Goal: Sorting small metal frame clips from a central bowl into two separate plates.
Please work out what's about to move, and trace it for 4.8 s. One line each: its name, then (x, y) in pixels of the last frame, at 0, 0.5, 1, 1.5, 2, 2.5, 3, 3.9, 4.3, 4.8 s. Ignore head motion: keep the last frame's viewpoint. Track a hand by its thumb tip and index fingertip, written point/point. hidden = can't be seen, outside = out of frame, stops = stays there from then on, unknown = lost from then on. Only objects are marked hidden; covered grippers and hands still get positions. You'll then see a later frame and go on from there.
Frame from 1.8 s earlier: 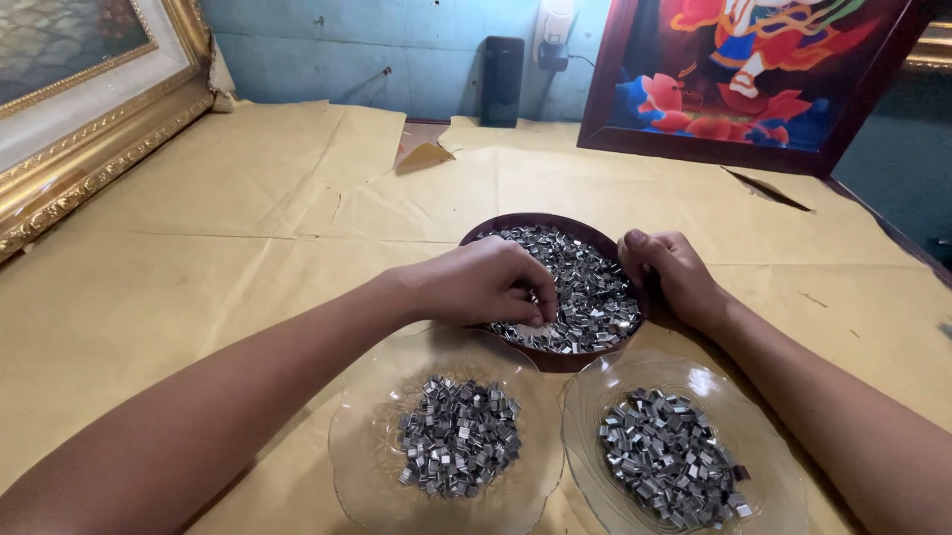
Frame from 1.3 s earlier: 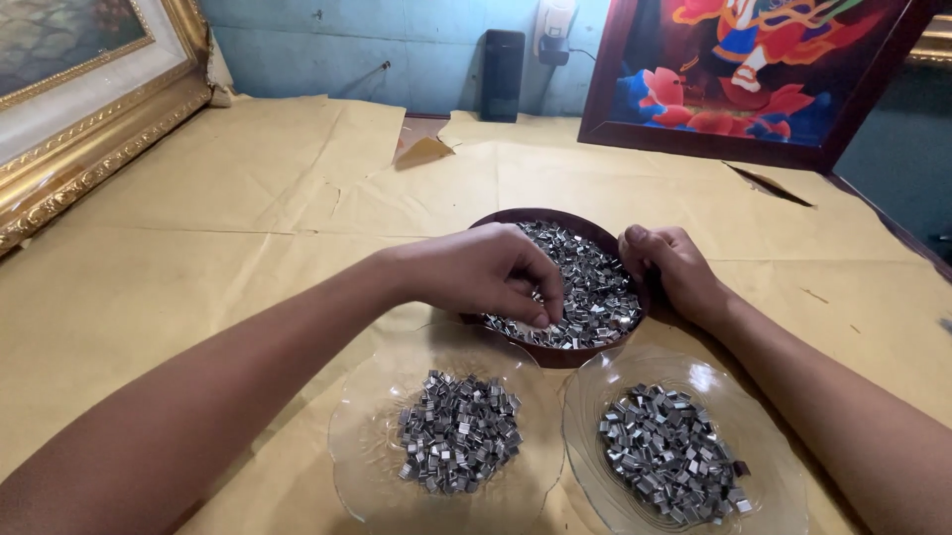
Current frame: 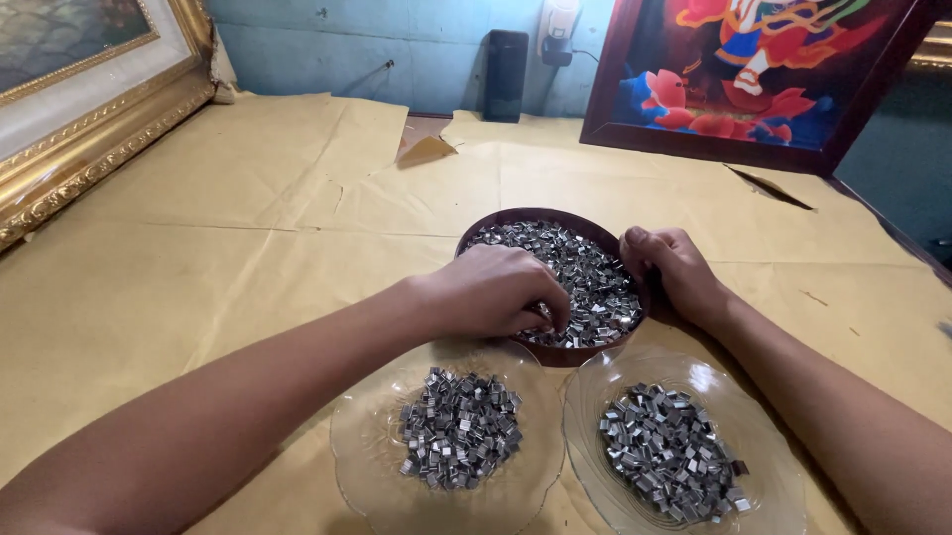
small metal clip: hidden (551, 326) (549, 313) (551, 349) (529, 363) (513, 373) hidden hidden hidden hidden
small metal clip: hidden hidden hidden hidden hidden hidden hidden (543, 309) (577, 314) hidden
left hand: (544, 325)/(559, 329) (543, 325)/(556, 326) (557, 316)/(559, 322) (549, 354)/(563, 341) (519, 381)/(540, 359) (505, 392)/(543, 359) (530, 302)/(541, 289) (539, 309)/(542, 302) (568, 316)/(575, 304) (618, 347)/(640, 336)

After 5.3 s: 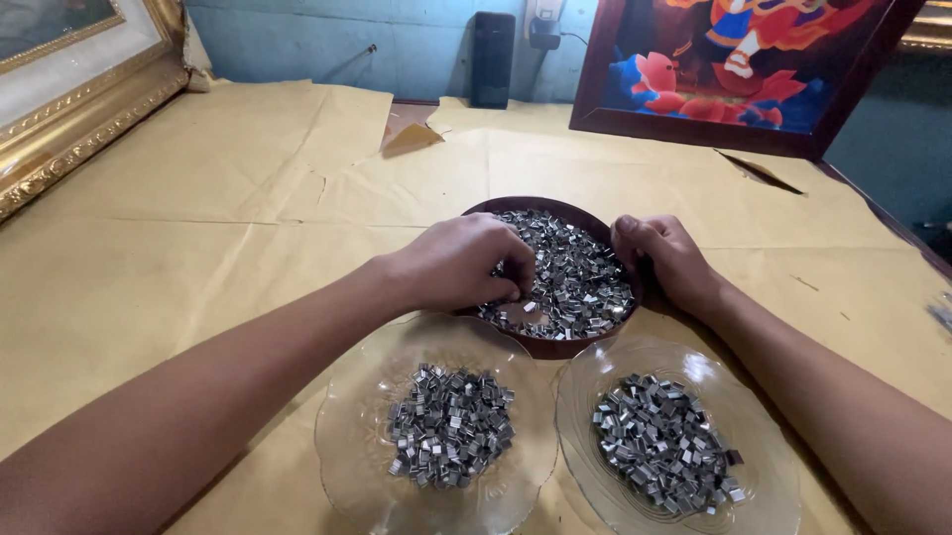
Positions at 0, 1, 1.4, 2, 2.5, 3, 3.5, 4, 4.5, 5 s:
small metal clip: hidden hidden hidden hidden hidden hidden hidden hidden (543, 307) (566, 287)
left hand: (521, 297)/(526, 290) (549, 292)/(562, 291) (547, 294)/(561, 291) (540, 332)/(544, 325) (555, 296)/(558, 286) (542, 299)/(564, 274) (557, 301)/(574, 282) (544, 296)/(548, 294) (543, 306)/(547, 302) (561, 293)/(565, 283)

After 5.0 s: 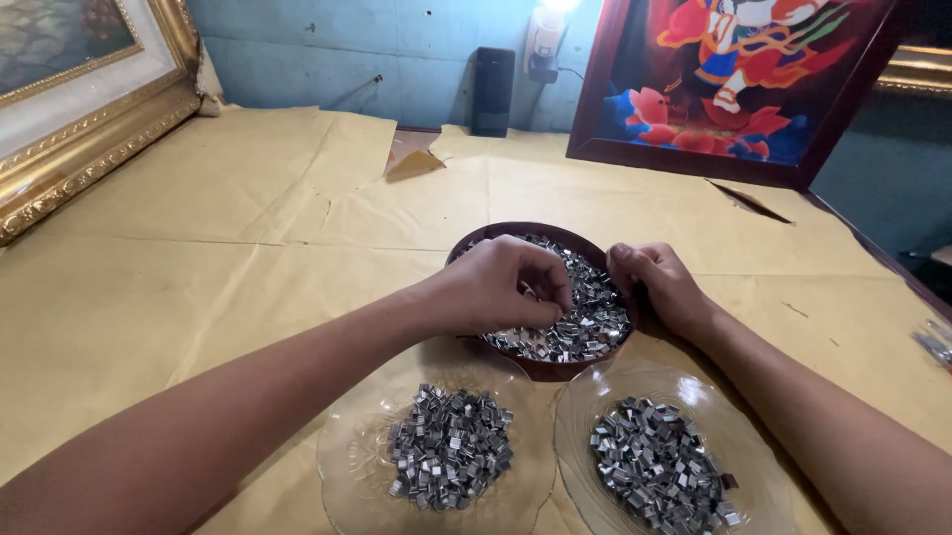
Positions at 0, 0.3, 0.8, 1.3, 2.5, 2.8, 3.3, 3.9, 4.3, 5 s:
small metal clip: (565, 314) (568, 319) (571, 358) (598, 364) hidden hidden hidden hidden hidden hidden
small metal clip: hidden hidden hidden hidden hidden (542, 333) (544, 315) (537, 377) hidden hidden
left hand: (560, 319)/(564, 309) (559, 329)/(570, 304) (579, 362)/(585, 350) (604, 366)/(615, 365) (535, 333)/(539, 329) (533, 337)/(538, 336) (539, 315)/(551, 303) (534, 369)/(551, 379) (498, 374)/(519, 351) (477, 356)/(492, 317)

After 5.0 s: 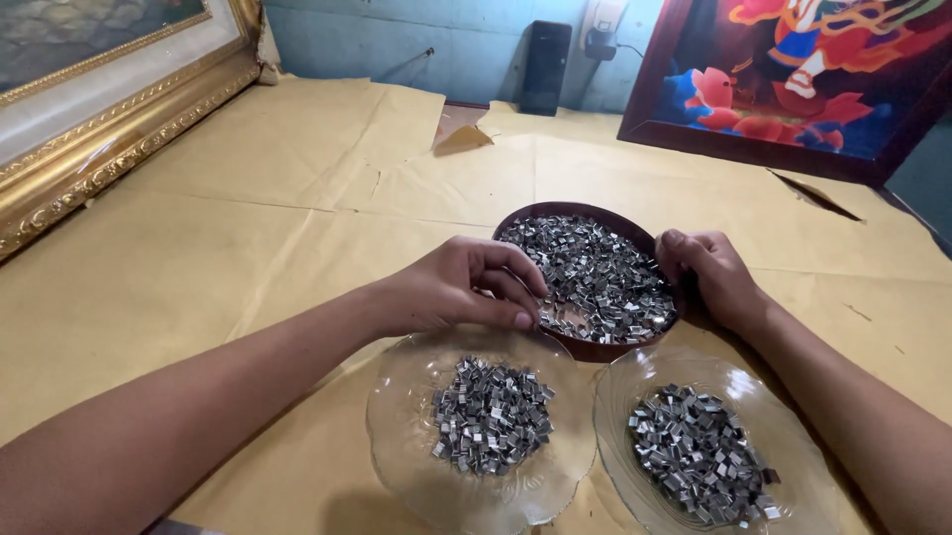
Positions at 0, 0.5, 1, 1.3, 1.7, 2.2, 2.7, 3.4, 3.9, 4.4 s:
left hand: (531, 328)/(547, 292) (507, 321)/(525, 287) (503, 276)/(508, 274) (498, 244)/(496, 259) (502, 260)/(505, 224) stops
right hand: (664, 226)/(670, 276) (660, 228)/(670, 284) (654, 228)/(663, 281) (659, 235)/(671, 285) (578, 304)/(576, 293) (575, 301)/(584, 302) (572, 309)/(567, 315) (562, 317)/(572, 310) (616, 303)/(607, 322) (585, 311)/(584, 300)

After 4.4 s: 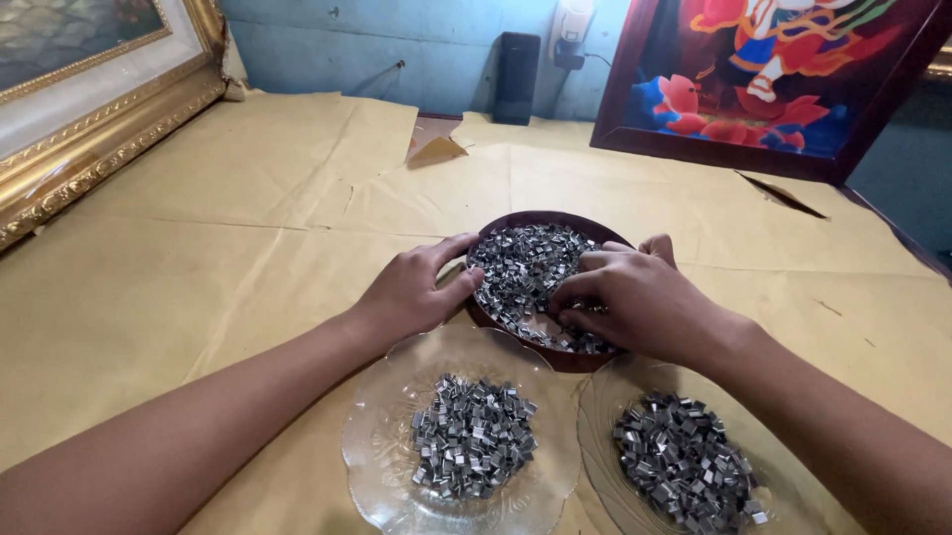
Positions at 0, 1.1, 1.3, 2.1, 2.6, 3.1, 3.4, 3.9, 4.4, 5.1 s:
right hand: (562, 318)/(560, 306) (556, 325)/(561, 321) (545, 320)/(545, 322) (565, 317)/(562, 311) (563, 324)/(565, 318) (555, 311)/(561, 307) (561, 324)/(572, 329) (564, 323)/(577, 324) (556, 338)/(570, 334) (558, 321)/(569, 323)

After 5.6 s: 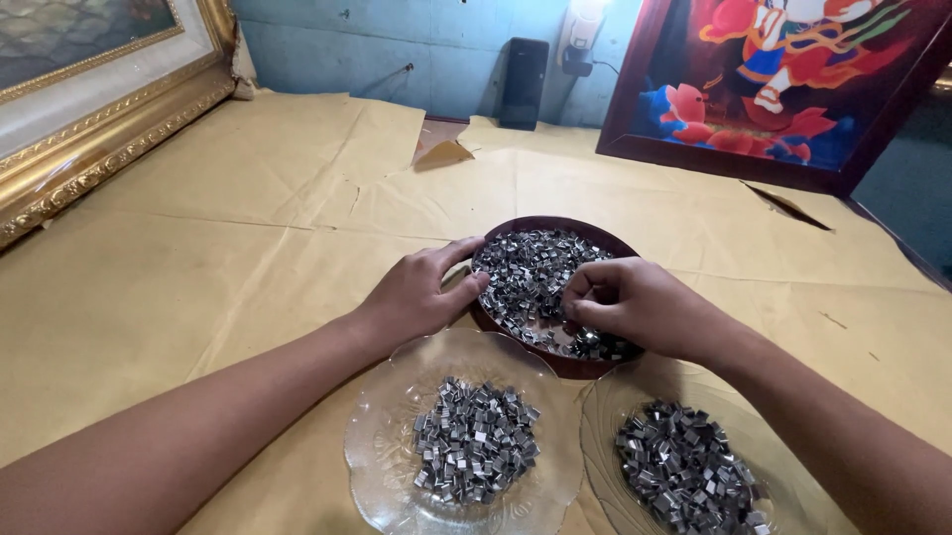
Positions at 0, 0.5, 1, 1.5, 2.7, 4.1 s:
small metal clip: (567, 314) (521, 347) hidden hidden hidden hidden
right hand: (566, 319)/(569, 319) (538, 349)/(536, 350) (545, 357)/(512, 343) (554, 329)/(549, 320) (537, 316)/(536, 337) (580, 312)/(575, 327)

